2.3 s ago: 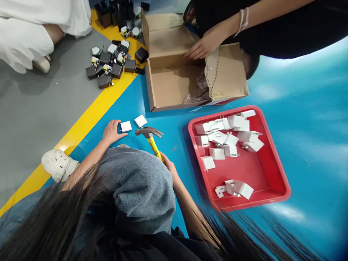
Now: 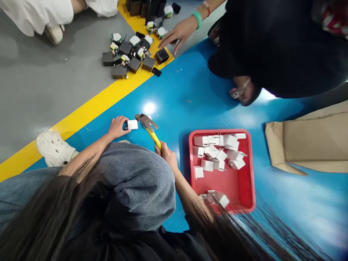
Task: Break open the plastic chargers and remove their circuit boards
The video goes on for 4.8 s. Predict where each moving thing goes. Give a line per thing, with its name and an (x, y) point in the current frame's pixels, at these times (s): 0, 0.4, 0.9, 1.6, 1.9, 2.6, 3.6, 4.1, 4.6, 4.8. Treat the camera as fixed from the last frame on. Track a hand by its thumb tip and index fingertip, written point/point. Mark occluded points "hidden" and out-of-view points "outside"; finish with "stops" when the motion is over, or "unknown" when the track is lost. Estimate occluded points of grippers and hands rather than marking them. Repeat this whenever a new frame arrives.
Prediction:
yellow-handled claw hammer: (156, 138) (159, 137) (153, 136) (152, 133) (153, 134) (154, 133) (159, 130) (156, 137) (154, 143) (155, 138)
right hand: (155, 147)/(156, 144) (159, 148)/(158, 148) (151, 144)/(152, 141) (153, 140)/(155, 137) stops

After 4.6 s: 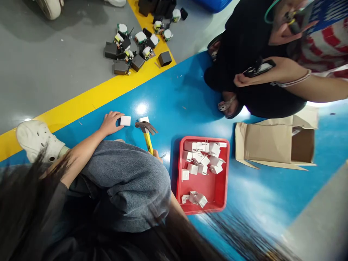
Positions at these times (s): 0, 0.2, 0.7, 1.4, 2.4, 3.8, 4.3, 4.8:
yellow-handled claw hammer: (149, 144) (151, 138) (152, 137) (159, 138) (166, 152) (171, 130) (162, 135) (154, 140)
white plastic charger: (126, 121) (126, 120) (126, 122) (124, 119) (128, 131) stops
white plastic charger: (144, 121) (144, 121) (144, 121) (144, 121) (148, 117) (139, 117) (138, 116) (130, 116)
left hand: (123, 125)/(124, 115) (123, 126)/(124, 115) (124, 126)/(124, 116) (122, 124)/(123, 114) (145, 121)/(148, 112) (135, 123)/(137, 114) (131, 118)/(139, 113) (127, 118)/(131, 119)
right hand: (149, 152)/(148, 151) (149, 148)/(150, 146) (152, 145)/(153, 145) (157, 148)/(158, 150) (164, 159)/(160, 160) (165, 139)/(166, 142) (161, 143)/(161, 145) (152, 148)/(153, 151)

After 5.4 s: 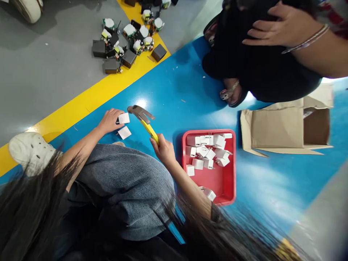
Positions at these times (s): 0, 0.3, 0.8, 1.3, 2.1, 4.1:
yellow-handled claw hammer: (151, 131) (161, 125) (153, 130) (159, 131) (155, 135) (158, 161)
right hand: (150, 140)/(152, 139) (156, 134)/(159, 136) (153, 138)/(156, 138) (160, 138)/(164, 139) (156, 143)/(159, 145) (151, 165)/(153, 163)

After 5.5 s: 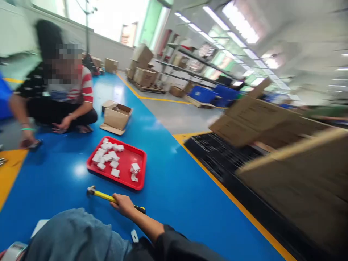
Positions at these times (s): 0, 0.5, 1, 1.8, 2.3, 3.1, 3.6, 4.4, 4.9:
yellow-handled claw hammer: (111, 199) (113, 191) stops
white plastic charger: (40, 227) (40, 227) (40, 227) (42, 228) (74, 183) (102, 179) (102, 177) (136, 166) (140, 157)
white plastic charger: hidden outside hidden hidden hidden (90, 180) (93, 182) hidden hidden
small white charger end cap: (134, 236) (134, 236) (137, 248) (115, 211) (137, 182) stops
right hand: (111, 205)/(113, 201) (114, 195)/(116, 191) (133, 246)/(131, 238) (113, 206)/(111, 206) (91, 187)/(90, 177) (95, 183)/(96, 178) (94, 190)/(95, 172) (135, 168)/(138, 160) (141, 162)/(139, 154)

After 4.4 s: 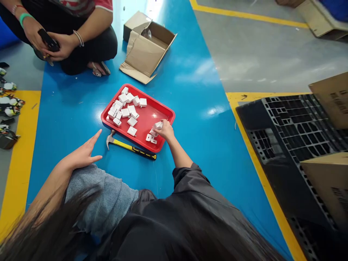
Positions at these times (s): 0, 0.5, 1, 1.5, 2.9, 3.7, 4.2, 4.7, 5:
white plastic charger: (158, 126) (165, 115) (163, 117) (168, 116) stops
opened white charger casings: (154, 133) (154, 133) (154, 133) (156, 133) (161, 121) (161, 120) (162, 123) (164, 126) (164, 126)
white plastic charger: hidden hidden hidden hidden hidden hidden hidden (136, 116) (86, 147)
left hand: (103, 155)/(101, 130) (104, 154)/(100, 131) (103, 151)/(99, 132) (103, 149)/(98, 132) (101, 149)/(97, 133) (99, 148)/(96, 132) unknown
right hand: (156, 128)/(162, 119) (165, 121)/(165, 112) (164, 119)/(165, 110) (153, 127)/(157, 120) (161, 123)/(159, 117) (160, 121)/(161, 116) (140, 101)/(140, 97) (133, 118)/(137, 119) (86, 147)/(93, 147)

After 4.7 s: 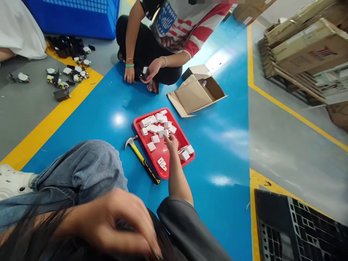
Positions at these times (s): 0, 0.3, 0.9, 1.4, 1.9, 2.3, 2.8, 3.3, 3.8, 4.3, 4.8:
yellow-handled claw hammer: (140, 157) (140, 157) (140, 156) (137, 157) (124, 149) (113, 142) (122, 139) (121, 135) (121, 128) (116, 141) (112, 142)
white plastic charger: (165, 133) (113, 132) (95, 127) (86, 131) (89, 134) stops
right hand: (162, 134)/(163, 137) (114, 132)/(117, 135) (135, 155)/(138, 148) (130, 155)/(133, 155) unknown

